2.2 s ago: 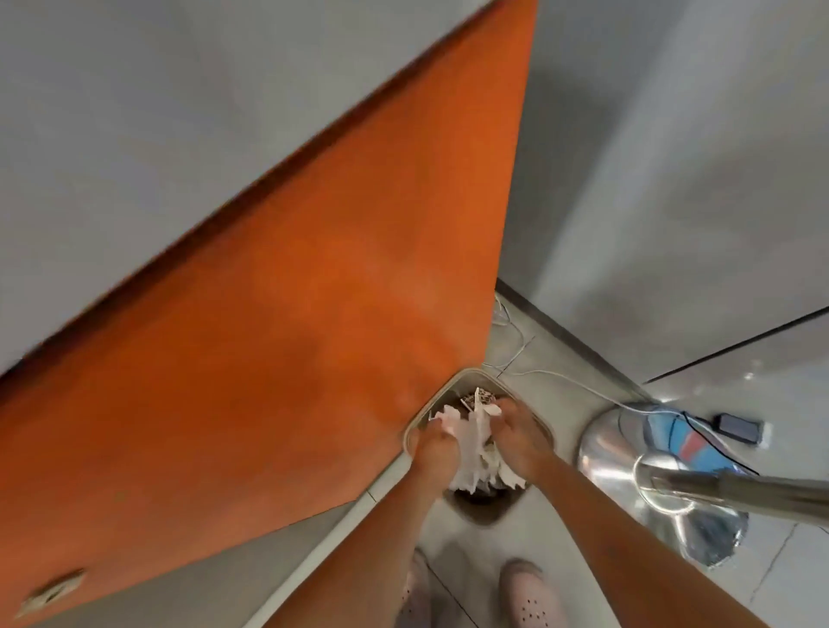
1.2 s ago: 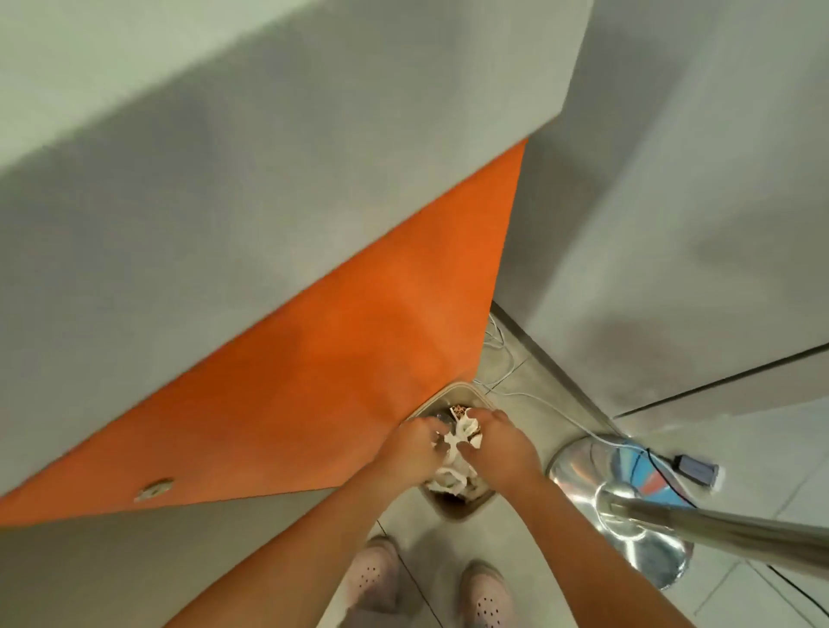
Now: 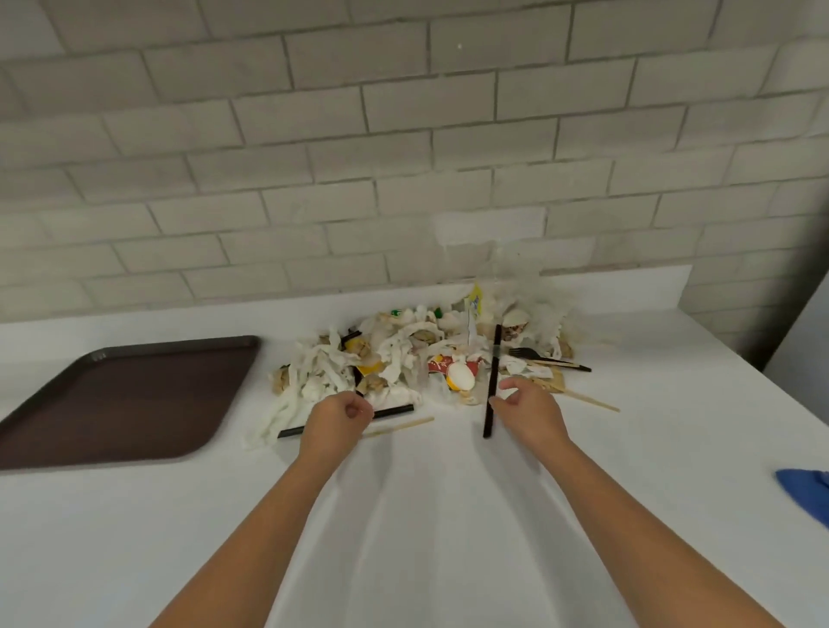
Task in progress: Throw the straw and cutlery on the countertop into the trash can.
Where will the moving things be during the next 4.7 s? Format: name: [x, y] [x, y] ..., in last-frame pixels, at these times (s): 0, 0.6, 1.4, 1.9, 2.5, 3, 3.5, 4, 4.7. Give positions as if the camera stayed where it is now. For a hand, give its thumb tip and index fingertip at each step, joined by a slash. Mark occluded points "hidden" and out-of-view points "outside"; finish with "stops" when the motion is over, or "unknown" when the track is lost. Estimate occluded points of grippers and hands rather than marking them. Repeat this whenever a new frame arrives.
black straw: [347, 421] [360, 408] [328, 335] [324, 302] [244, 285] [258, 307] [279, 322] [295, 344] [274, 339]
black straw: [492, 381] [489, 380] [441, 314] [389, 339] [355, 319] [355, 335] [384, 267] [361, 274] [347, 320]
black plastic spoon: hidden hidden hidden hidden [336, 345] [336, 345] [336, 345] [336, 345] [310, 333]
left hand: [369, 409]/[373, 415] [380, 405]/[381, 400] [354, 335]/[355, 333] [352, 310]/[341, 307] [262, 265]/[264, 272] [269, 287]/[277, 290] [299, 320]/[293, 326] [315, 349]/[311, 350] [299, 335]/[299, 334]
right hand: [491, 396]/[496, 387] [480, 384]/[490, 368] [426, 310]/[427, 322] [378, 336]/[370, 341] [353, 320]/[354, 325] [353, 333]/[356, 336] [359, 265]/[363, 269] [348, 272]/[348, 273] [341, 323]/[344, 326]

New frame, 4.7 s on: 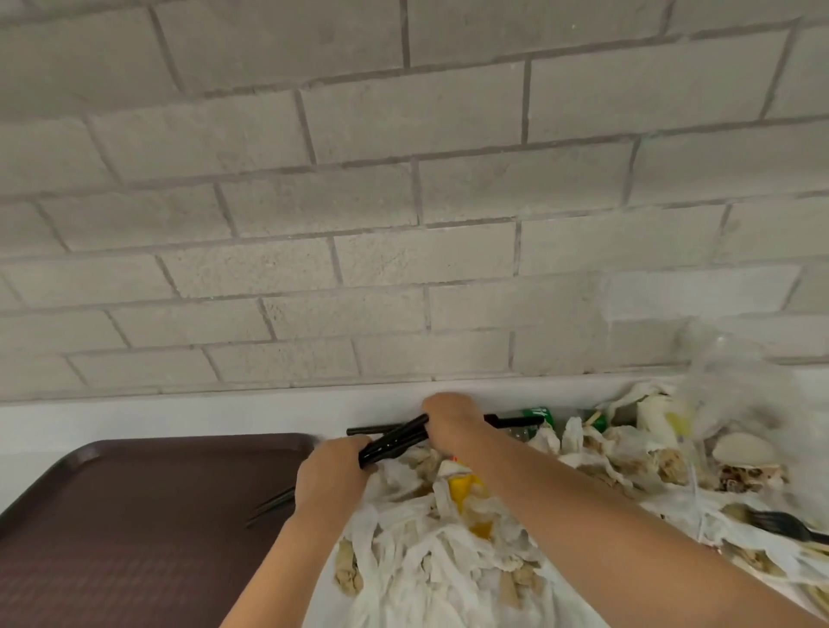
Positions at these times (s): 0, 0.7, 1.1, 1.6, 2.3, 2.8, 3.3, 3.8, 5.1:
black straw: [339, 466] [343, 462] [430, 507] outside outside [766, 600] [758, 544] [784, 583] [551, 486]
black straw: [443, 425] [443, 405] [560, 415] outside outside outside outside outside outside
black plastic fork: [793, 528] [793, 528] [793, 528] [793, 528] [793, 528] [793, 528] [793, 528] outside [820, 453]
black plastic spoon: [394, 454] [354, 439] [446, 471] hidden hidden hidden hidden hidden [560, 458]
wooden stirrer: outside outside outside outside hidden hidden hidden hidden [662, 500]
wooden stirrer: outside outside outside outside outside outside [801, 469] hidden hidden
left hand: [377, 455]/[377, 454] [361, 446]/[358, 436] [454, 491]/[454, 493] outside outside [817, 582]/[810, 582] [806, 553]/[787, 525] [809, 601]/outside [568, 436]/[576, 446]
right hand: [433, 427]/[439, 433] [433, 416]/[430, 410] [527, 413]/[537, 428] [815, 577]/[801, 577] outside outside outside outside outside

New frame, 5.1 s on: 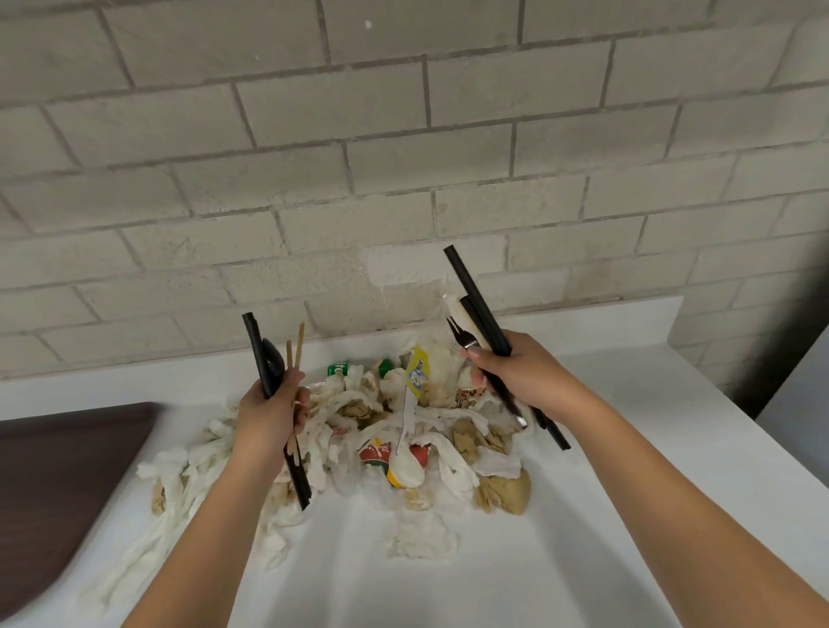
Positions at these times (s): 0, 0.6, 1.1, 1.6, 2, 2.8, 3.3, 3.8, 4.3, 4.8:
black straw: [277, 409] [308, 476] [281, 513] [283, 424] [311, 463] [276, 424] [310, 424] [261, 388] [229, 362] [170, 362]
black straw: [505, 350] [434, 390] [373, 378] [411, 390] [400, 362] [401, 385] [406, 371] [401, 409] [402, 337] [399, 331]
black plastic fork: [487, 370] hidden hidden hidden hidden hidden hidden hidden [394, 354] [398, 337]
black plastic spoon: [280, 388] hidden hidden hidden hidden hidden hidden [269, 379] [232, 349] [172, 347]
wooden stirrer: [293, 401] hidden hidden hidden hidden hidden hidden hidden [224, 358] [161, 352]
left hand: [297, 374]/[303, 380] [350, 466]/[344, 444] [331, 530]/[340, 467] [328, 420]/[315, 403] [329, 461]/[344, 456] [297, 409]/[304, 406] [318, 426]/[330, 414] [289, 375]/[285, 380] [253, 333]/[257, 343] [185, 318]/[204, 327]
right hand: [467, 345]/[464, 357] [395, 406]/[417, 396] [350, 387]/[359, 376] [380, 399]/[387, 394] [375, 363]/[378, 375] [372, 404]/[391, 411] [384, 379]/[397, 391] [363, 423]/[382, 414] [362, 335]/[366, 346] [366, 302]/[353, 315]

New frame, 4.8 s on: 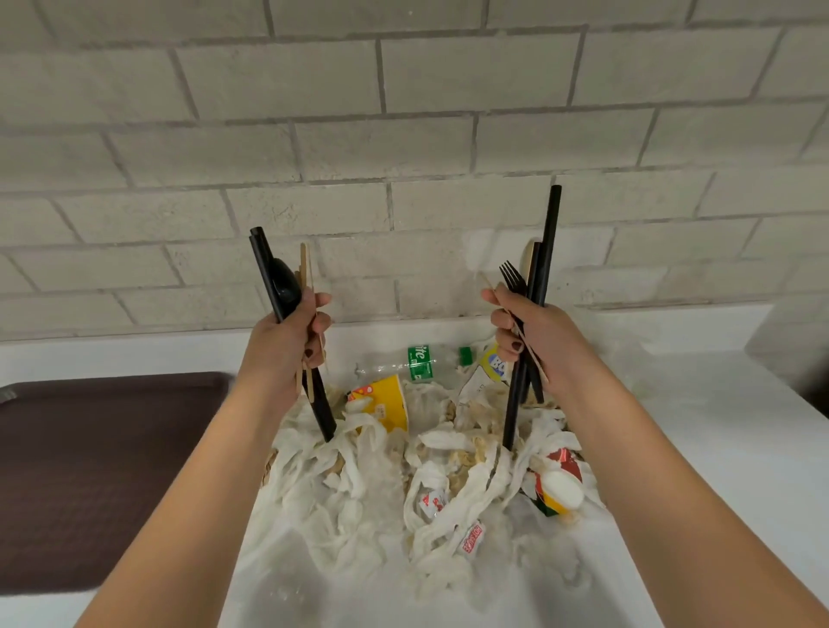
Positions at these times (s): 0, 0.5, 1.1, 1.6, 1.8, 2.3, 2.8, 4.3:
black straw: [294, 333] [520, 511] hidden outside outside outside outside outside
black straw: [531, 317] outside hidden outside outside outside outside outside
black plastic fork: [523, 324] [816, 595] hidden outside outside outside outside hidden
black plastic spoon: [297, 317] [511, 472] outside hidden hidden hidden hidden hidden
wooden stirrer: [307, 321] [528, 473] outside outside hidden hidden hidden hidden
wooden stirrer: [531, 304] outside hidden hidden hidden hidden hidden hidden
left hand: [310, 287]/[328, 299] [538, 430]/[557, 479] unknown
right hand: [497, 285]/[479, 298] [770, 480]/[765, 514] unknown

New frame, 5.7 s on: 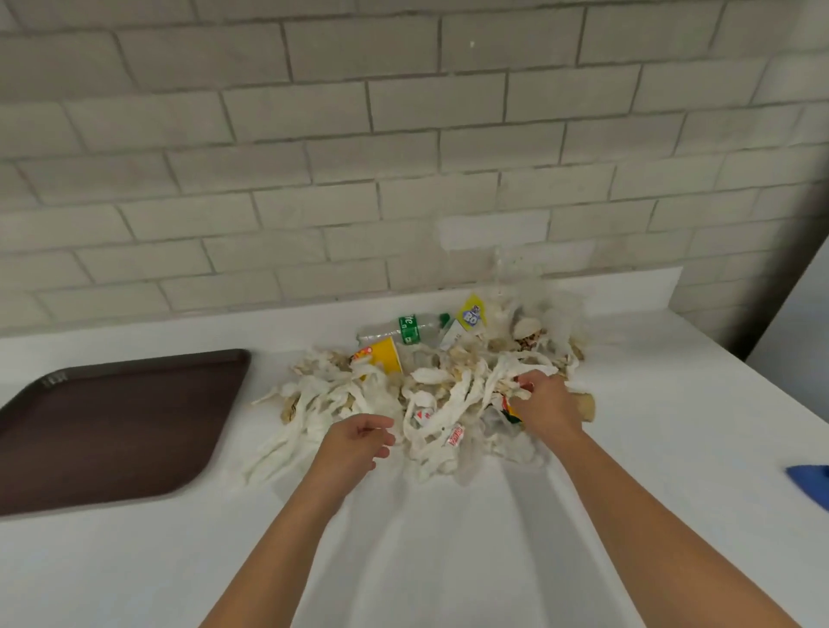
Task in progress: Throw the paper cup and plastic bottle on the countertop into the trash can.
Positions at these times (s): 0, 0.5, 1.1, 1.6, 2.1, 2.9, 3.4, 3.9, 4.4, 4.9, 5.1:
red patterned paper cup: [518, 405] [532, 403] [599, 381] [628, 399] [648, 437] outside outside stops
leopard-print paper cup: [527, 333] [527, 333] [525, 330] [511, 320] [548, 363] outside hidden hidden hidden hidden hidden
left hand: [380, 433]/[394, 426] [443, 376]/[455, 374] [543, 332]/[537, 325] [524, 312]/[515, 300] [557, 339]/[525, 335] outside outside outside [520, 430]/[527, 433] [369, 316]/[372, 310] [374, 338]/[376, 320]
right hand: [511, 398]/[518, 384] [527, 400]/[533, 372] [602, 373]/[595, 342] [640, 391]/[648, 356] [655, 430]/[671, 397] outside outside outside [598, 426]/[596, 420] [423, 336]/[422, 320] [401, 336]/[398, 325]

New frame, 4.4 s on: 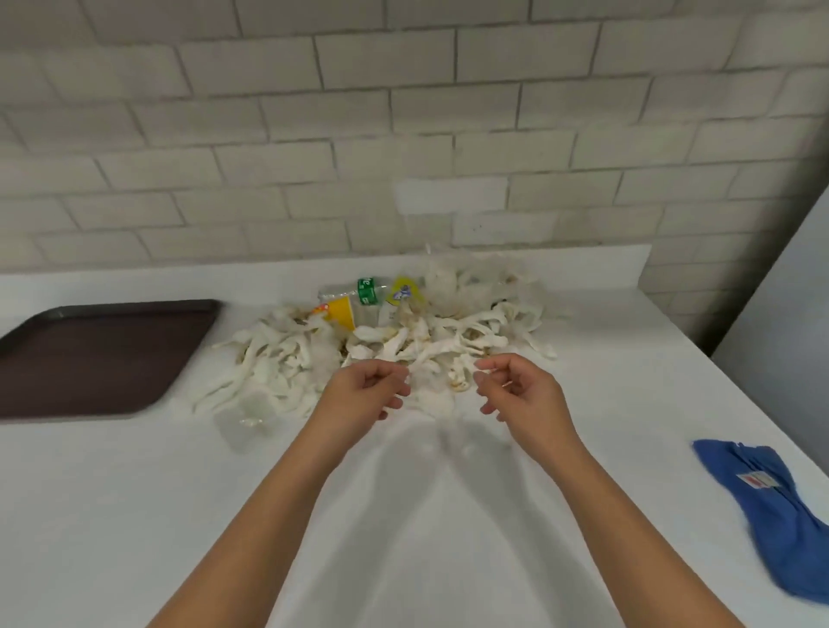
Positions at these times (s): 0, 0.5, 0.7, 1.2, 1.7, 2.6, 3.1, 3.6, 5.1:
yellow paper cup: [337, 312] [337, 312] [337, 312] [332, 337] [373, 277] outside outside outside hidden
clear plastic bottle with green label: [361, 293] [361, 293] [361, 287] [338, 274] [281, 231] outside outside outside hidden
left hand: [401, 373]/[410, 378] [320, 273]/[326, 268] [332, 296]/[338, 280] [318, 284]/[319, 257] [281, 206]/[263, 184] outside outside outside [509, 456]/[518, 443]
right hand: [477, 376]/[475, 370] [362, 293]/[364, 278] [349, 293]/[350, 283] [326, 328]/[340, 320] [378, 258]/[383, 259] outside outside outside [539, 429]/[530, 407]

